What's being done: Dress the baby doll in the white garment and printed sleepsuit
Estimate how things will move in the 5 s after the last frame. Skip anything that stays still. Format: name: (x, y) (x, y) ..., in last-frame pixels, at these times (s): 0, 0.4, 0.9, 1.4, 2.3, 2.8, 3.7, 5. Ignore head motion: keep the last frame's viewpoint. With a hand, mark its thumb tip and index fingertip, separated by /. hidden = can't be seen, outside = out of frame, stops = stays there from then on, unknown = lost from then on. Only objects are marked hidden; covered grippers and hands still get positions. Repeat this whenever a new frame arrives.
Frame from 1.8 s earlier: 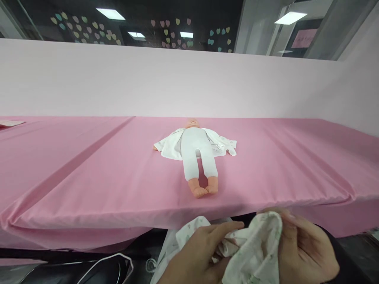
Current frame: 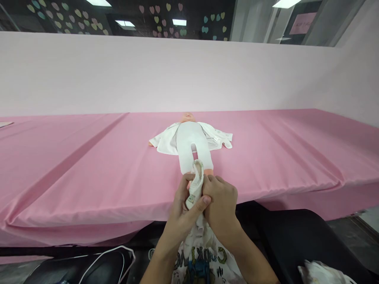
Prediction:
white printed baby garment: (196, 192) (197, 188) (203, 204) (225, 236) (207, 237) (220, 212) (202, 166) (206, 168)
left hand: (208, 195)/(200, 183) (206, 186)/(199, 190) (214, 215)/(203, 212) (230, 241)/(225, 223) (216, 221)/(209, 229) (204, 176)/(206, 175) (185, 137)/(193, 140) (189, 139)/(196, 141)
right hand: (204, 182)/(204, 192) (205, 189)/(200, 195) (212, 203)/(206, 213) (235, 203)/(235, 216) (207, 256)/(210, 248) (227, 203)/(216, 191) (196, 144)/(196, 141) (196, 153)/(193, 145)

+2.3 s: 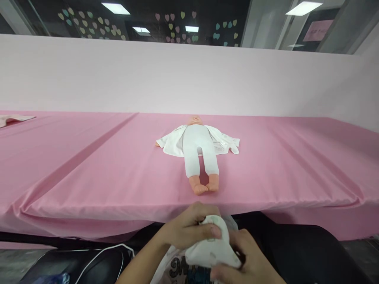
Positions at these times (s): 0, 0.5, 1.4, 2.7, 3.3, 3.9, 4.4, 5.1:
white printed baby garment: (212, 246) (228, 221) (208, 170) (211, 172) (212, 171) (212, 170) (210, 169) (215, 166)
left hand: (223, 230)/(215, 238) (213, 181)/(213, 180) (192, 139)/(200, 143) (196, 142)/(203, 144) (198, 150)/(203, 149) (204, 157)/(207, 146) (193, 144)/(193, 146) (193, 145)/(196, 146)
right hand: (211, 267)/(214, 258) (235, 212)/(223, 198) (204, 147)/(203, 144) (203, 157)/(199, 148) (203, 145)/(204, 153) (207, 143)/(214, 151) (204, 159)/(201, 152) (214, 140)/(223, 147)

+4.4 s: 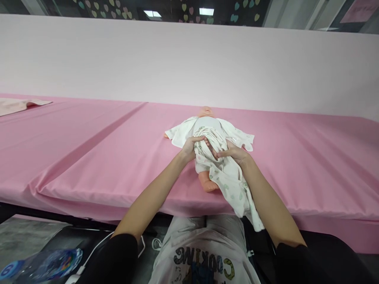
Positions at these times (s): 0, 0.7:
right hand: (217, 155)/(214, 147) (230, 134)/(239, 143)

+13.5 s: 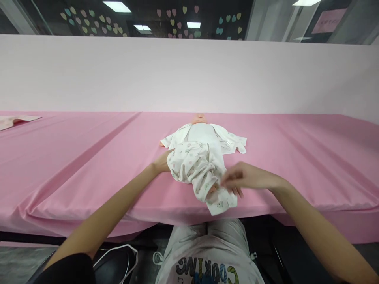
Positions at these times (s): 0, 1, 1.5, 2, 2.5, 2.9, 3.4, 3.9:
left hand: (183, 160)/(184, 156) (205, 154)/(204, 149) (194, 150)/(202, 140) (200, 147)/(203, 137) (202, 149)/(206, 142) (200, 153)/(205, 140) (204, 157)/(208, 145) (199, 149)/(205, 140)
right hand: (226, 188)/(219, 191) (202, 149)/(210, 151) (198, 159)/(198, 152) (204, 144)/(201, 145) (204, 148)/(202, 147) (200, 157)/(195, 150) (204, 150)/(203, 145) (203, 153)/(199, 148)

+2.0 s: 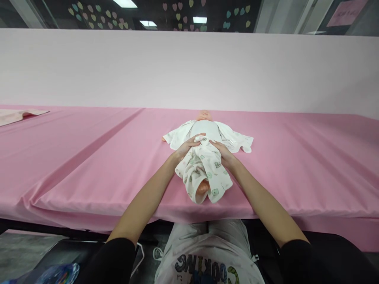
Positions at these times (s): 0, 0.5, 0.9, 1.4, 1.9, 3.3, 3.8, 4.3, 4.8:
left hand: (203, 144)/(206, 134) (205, 146)/(209, 140) (202, 151)/(208, 137) (207, 155)/(211, 143) (201, 146)/(209, 137) (199, 152)/(207, 137) (202, 158)/(209, 135) stops
right hand: (207, 142)/(204, 143) (207, 146)/(205, 145) (202, 154)/(198, 148) (207, 147)/(206, 142) (206, 151)/(202, 146) (209, 153)/(204, 148) (209, 154)/(202, 145) (212, 157)/(202, 142) (209, 148)/(206, 139)

